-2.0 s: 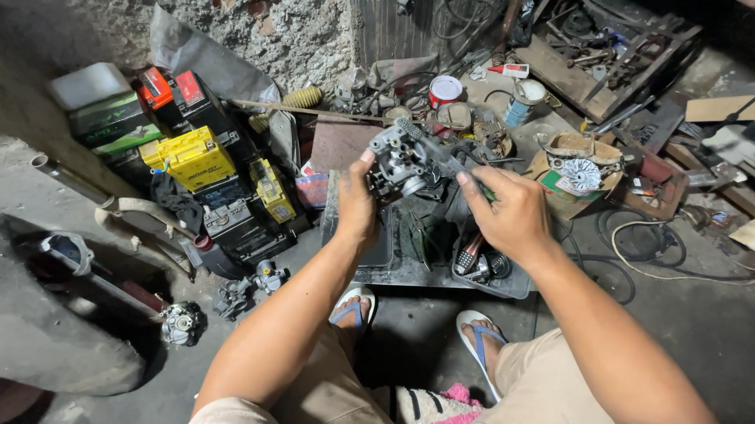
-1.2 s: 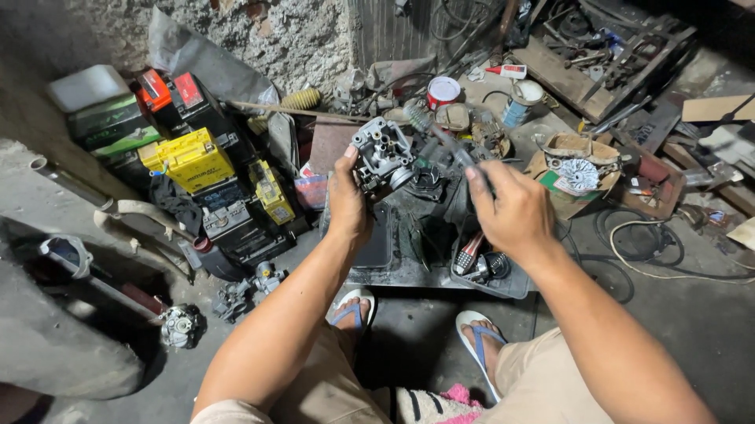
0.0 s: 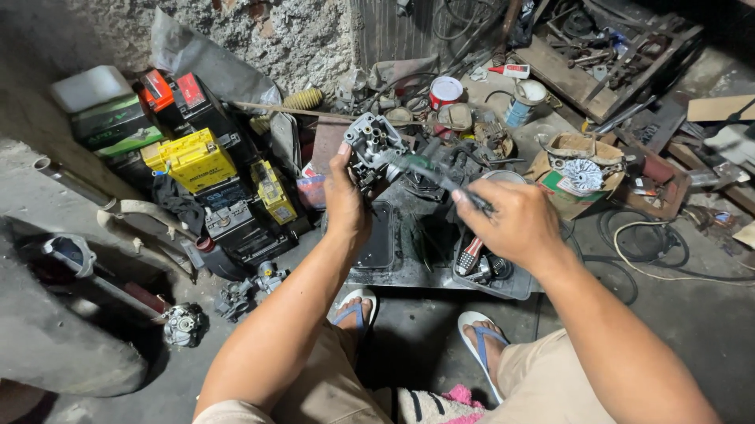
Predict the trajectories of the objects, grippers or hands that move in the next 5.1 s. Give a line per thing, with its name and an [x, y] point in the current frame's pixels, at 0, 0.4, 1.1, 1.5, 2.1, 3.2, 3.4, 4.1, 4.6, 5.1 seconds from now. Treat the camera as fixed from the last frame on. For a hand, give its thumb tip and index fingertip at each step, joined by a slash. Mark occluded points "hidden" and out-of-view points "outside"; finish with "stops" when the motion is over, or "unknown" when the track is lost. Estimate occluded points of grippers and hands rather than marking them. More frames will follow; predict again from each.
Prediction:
silver metal carburetor body: [374, 150] [374, 148] [392, 150] [392, 154] [396, 154] [393, 158] [393, 156] [391, 154] [396, 159] [389, 162]
toothbrush with green bristles: [439, 180] [438, 166] [431, 181] [433, 171] [447, 161] [453, 171] [456, 163] [454, 163] [455, 158] [447, 160]
left hand: [342, 145]/[352, 143] [336, 148]/[342, 145] [363, 151]/[366, 157] [372, 157]/[367, 161] [376, 157]/[367, 155] [369, 166]/[358, 163] [372, 167]/[353, 162] [371, 167]/[353, 163] [357, 153]/[360, 157] [354, 151]/[360, 148]
right hand: [460, 195]/[470, 193] [460, 192]/[471, 190] [446, 200]/[454, 198] [450, 193]/[461, 194] [465, 183]/[476, 184] [467, 188]/[480, 186] [473, 184]/[486, 184] [473, 184]/[484, 184] [473, 182]/[479, 182] [466, 183]/[474, 182]

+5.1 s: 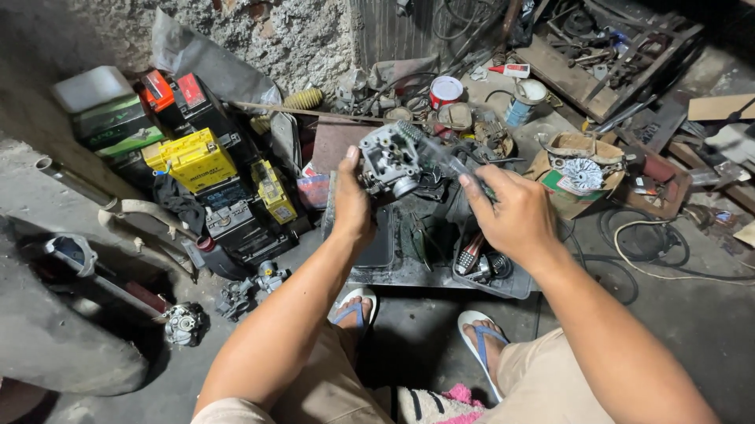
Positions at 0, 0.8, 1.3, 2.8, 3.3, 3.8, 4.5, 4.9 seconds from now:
toothbrush with green bristles: [446, 159] [448, 163] [451, 180] [453, 178] [454, 171] [458, 179] [464, 162] [430, 185]
left hand: [354, 151]/[360, 148] [345, 153]/[350, 153] [368, 153]/[355, 150] [375, 148]/[360, 150] [363, 141]/[366, 150] stops
right hand: [465, 182]/[473, 182] [466, 184]/[477, 184] [461, 197]/[473, 194] [468, 197]/[471, 185] [473, 193]/[477, 185] [480, 201]/[481, 206] [487, 188]/[485, 185] [456, 202]/[452, 192]

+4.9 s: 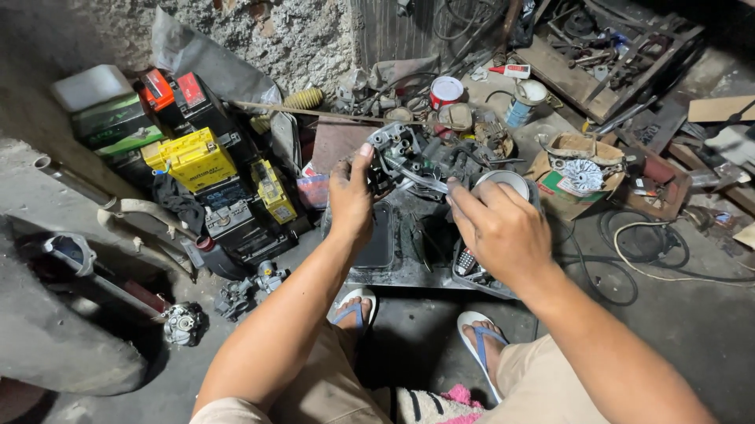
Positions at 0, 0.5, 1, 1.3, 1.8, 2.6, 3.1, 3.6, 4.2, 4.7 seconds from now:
silver metal carburetor body: [393, 154] [392, 150] [387, 152] [391, 157] [396, 157] [392, 157] [393, 157] [392, 151] [390, 155] [377, 154]
toothbrush with green bristles: [431, 184] [439, 181] [438, 177] [443, 175] [441, 178] [444, 171] [450, 167] [448, 174] [447, 174] [452, 181]
left hand: [365, 142]/[366, 152] [376, 148]/[356, 149] [366, 151]/[347, 160] [369, 149]/[353, 164] [366, 153]/[355, 167] [358, 150]/[362, 158] [363, 147]/[364, 163] [376, 159]/[365, 165] [379, 148]/[380, 160] [391, 160]/[341, 156]
right hand: [457, 200]/[453, 191] [462, 196]/[460, 186] [452, 196]/[458, 189] [455, 196]/[463, 189] [454, 198]/[460, 191] [459, 195]/[460, 189] [464, 190]/[461, 186] [462, 198]/[460, 189] [459, 192]/[461, 181] [472, 202]/[469, 198]

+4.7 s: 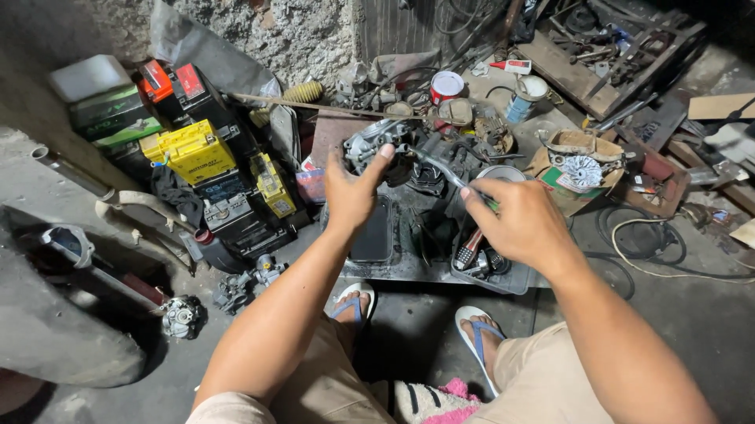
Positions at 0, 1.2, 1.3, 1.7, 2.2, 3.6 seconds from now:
silver metal carburetor body: [377, 150] [385, 149] [381, 147] [371, 144] [371, 144] [394, 152]
left hand: [391, 156]/[341, 151] [366, 142]/[366, 154] [376, 147]/[357, 158] [377, 152]/[350, 151] [382, 158]/[348, 149] [371, 133]/[382, 152]
right hand: [472, 198]/[468, 194] [465, 187]/[470, 178] [466, 190]/[470, 181] [473, 193]/[471, 185] [468, 200]/[462, 201] [462, 180]/[463, 172]

